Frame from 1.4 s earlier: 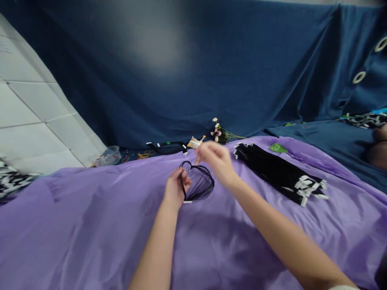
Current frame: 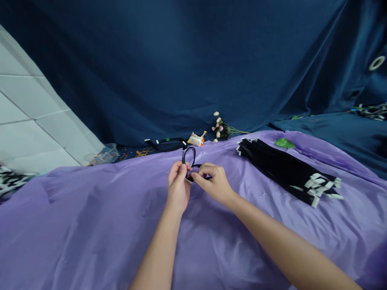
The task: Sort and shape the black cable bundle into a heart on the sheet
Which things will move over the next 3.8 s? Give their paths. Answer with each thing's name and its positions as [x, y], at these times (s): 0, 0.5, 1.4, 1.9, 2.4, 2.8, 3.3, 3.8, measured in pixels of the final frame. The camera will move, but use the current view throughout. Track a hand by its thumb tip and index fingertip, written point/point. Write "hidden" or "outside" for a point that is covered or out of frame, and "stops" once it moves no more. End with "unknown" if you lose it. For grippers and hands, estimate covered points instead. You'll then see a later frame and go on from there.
small looped black cable bundle with white connectors: [192, 164] [195, 163] [197, 161] [200, 161] [205, 162] [205, 161] [205, 164] [204, 179]
left hand: [188, 165]/[186, 167] [194, 166]/[193, 168] [196, 165]/[193, 169] [199, 167]/[195, 171] [202, 168]/[197, 176] [198, 167]/[197, 176] [211, 176]/[210, 181] [206, 174]/[196, 172]
right hand: [193, 174]/[197, 183] [195, 176]/[192, 179] [195, 176]/[195, 178] [196, 175]/[199, 179] [198, 173]/[201, 175] [200, 169]/[202, 171] [206, 161]/[205, 168] [200, 180]/[199, 182]

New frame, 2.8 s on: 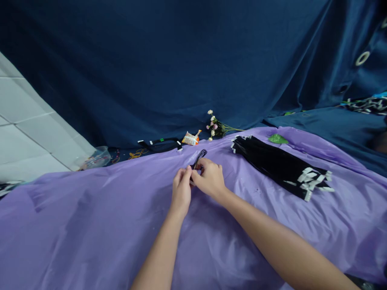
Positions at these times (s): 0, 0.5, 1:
small looped black cable bundle with white connectors: [198, 161] [198, 164] [198, 179]
left hand: [191, 167]/[191, 176] [205, 175]/[204, 181] [199, 174]/[190, 173]
right hand: [194, 169]/[196, 171] [199, 161]/[199, 168] [194, 180]/[193, 182]

